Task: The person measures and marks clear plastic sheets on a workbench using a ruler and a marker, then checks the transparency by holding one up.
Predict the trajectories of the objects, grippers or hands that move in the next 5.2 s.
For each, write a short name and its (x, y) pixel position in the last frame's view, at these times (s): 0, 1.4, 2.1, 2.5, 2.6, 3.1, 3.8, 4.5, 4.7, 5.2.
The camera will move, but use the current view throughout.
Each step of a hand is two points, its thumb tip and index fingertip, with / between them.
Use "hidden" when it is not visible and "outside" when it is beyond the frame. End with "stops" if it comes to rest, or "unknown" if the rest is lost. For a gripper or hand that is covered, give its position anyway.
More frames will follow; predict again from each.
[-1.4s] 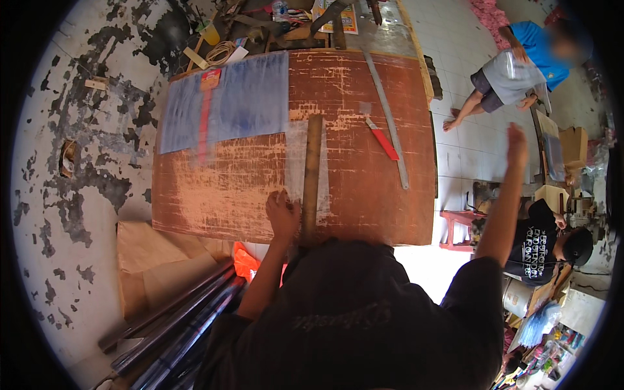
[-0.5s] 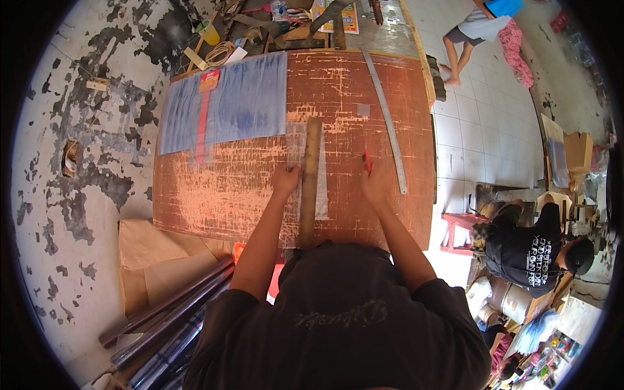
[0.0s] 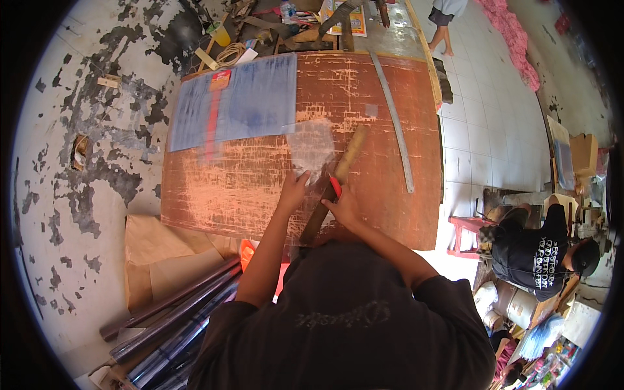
red utility knife: (334, 183) (341, 200) (410, 137) (322, 213) (318, 216) (320, 214) (324, 166) (384, 113) (331, 191) (336, 208)
brown ruler: (334, 183) (334, 183) (334, 183) (341, 176) (338, 177) (347, 174) (333, 184) (333, 184) (333, 184) (341, 181)
small clear plastic sheet: (310, 156) (300, 185) (409, 83) (399, 84) stops
clear plastic bag with red stripe: (214, 114) (214, 114) (214, 114) (214, 114) (214, 114) (213, 120) (307, 149) (364, 57) stops
left hand: (306, 172)/(305, 167) (283, 195)/(281, 181) (240, 201)/(236, 190) (211, 182)/(206, 170) (214, 169)/(206, 157) (221, 158)/(214, 149) (229, 206)/(235, 184) (241, 124)/(236, 109) (243, 124)/(238, 107) (244, 130)/(238, 112)
right hand: (323, 200)/(338, 191) (330, 194)/(332, 200) (392, 136)/(401, 136) (310, 218)/(332, 217) (307, 221)/(327, 220) (309, 219)/(327, 220) (306, 171)/(315, 167) (371, 118)/(387, 114) (326, 192)/(340, 198) (323, 214)/(340, 216)

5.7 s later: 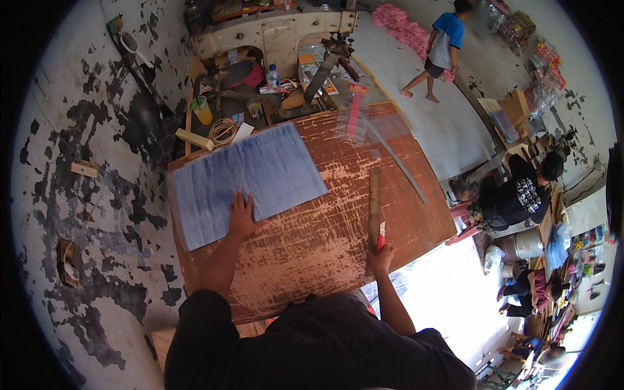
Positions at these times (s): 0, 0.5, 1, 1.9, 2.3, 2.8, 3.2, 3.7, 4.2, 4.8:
red utility knife: (381, 240) (376, 247) (381, 254) (394, 262) (401, 262) (402, 265) (368, 274) (357, 272) (357, 250) (360, 252)
brown ruler: (374, 220) (370, 218) (373, 220) (376, 225) (381, 225) (381, 231) (338, 234) (325, 237) (313, 221) (320, 223)
stack of bluish plastic sheets: (247, 181) (239, 179) (242, 180) (254, 206) (256, 208) (272, 241) (268, 256) (269, 256) (262, 247) (266, 249)
left hand: (268, 222)/(249, 195) (257, 220)/(255, 198) (259, 226)/(263, 200) (268, 212)/(255, 201) (259, 198)/(241, 184) (280, 237)/(258, 222) (272, 259)/(247, 247) (269, 259)/(243, 249) (280, 247)/(261, 232) (316, 220)/(305, 195)
right hand: (367, 251)/(383, 244) (368, 258)/(382, 252) (374, 264)/(386, 255) (385, 275)/(397, 264) (388, 273)/(403, 258) (391, 270)/(398, 267) (359, 279)/(368, 276) (346, 277)/(356, 275) (344, 256)/(352, 253) (348, 259)/(356, 256)

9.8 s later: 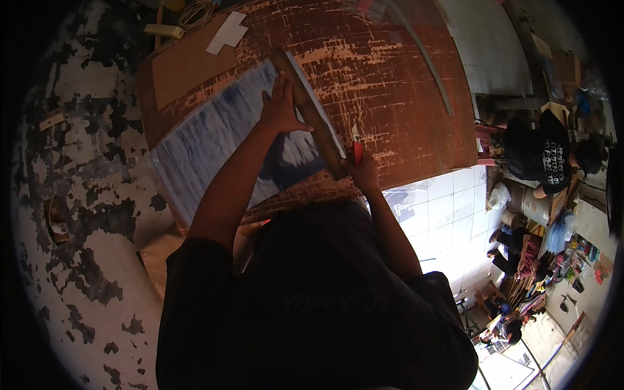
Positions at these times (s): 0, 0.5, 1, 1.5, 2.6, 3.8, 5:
red utility knife: (358, 149) (360, 149) (323, 93) (294, 58) (335, 135) (303, 60) (352, 167)
right hand: (342, 162)/(351, 158) (347, 159)/(356, 156) (319, 93)/(323, 98) (286, 61)/(299, 69) (332, 137)/(340, 146) (297, 66)/(309, 72) (351, 171)/(359, 177)

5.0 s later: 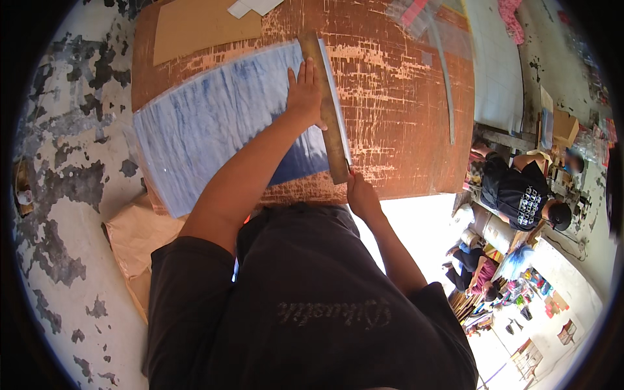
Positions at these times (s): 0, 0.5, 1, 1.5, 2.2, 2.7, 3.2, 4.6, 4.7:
red utility knife: (350, 172) (333, 64) (323, 51) (349, 165) (324, 42) (329, 77) (352, 177) (345, 141) (348, 149)
right hand: (350, 176)/(354, 182) (331, 73)/(338, 75) (319, 59)/(326, 65) (349, 168)/(352, 172) (323, 51)/(327, 55) (325, 86)/(331, 88) (350, 183)/(356, 188) (344, 144)/(347, 149) (346, 151)/(349, 156)

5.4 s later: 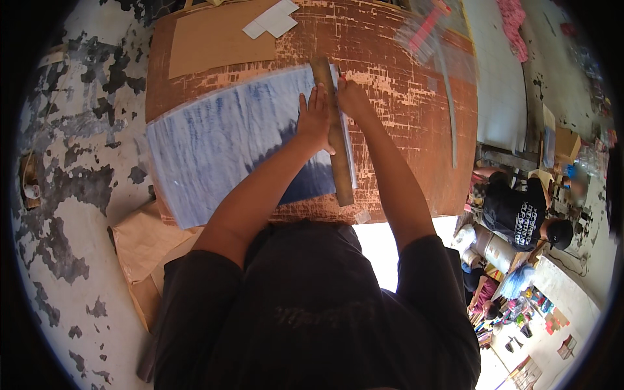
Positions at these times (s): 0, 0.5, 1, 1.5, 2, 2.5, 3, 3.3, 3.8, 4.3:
red utility knife: (341, 78) (335, 87) (356, 192) (358, 111) (332, 70) (353, 172) (363, 161) (338, 70) (336, 91) (356, 198)
right hand: (338, 81)/(341, 88) (332, 96)/(338, 99) (355, 195)/(358, 198) (358, 115)/(361, 126) (325, 73)/(334, 81) (352, 175)/(356, 182) (363, 164)/(367, 171) (336, 73)/(340, 83) (331, 91)/(337, 105) (356, 199)/(359, 207)

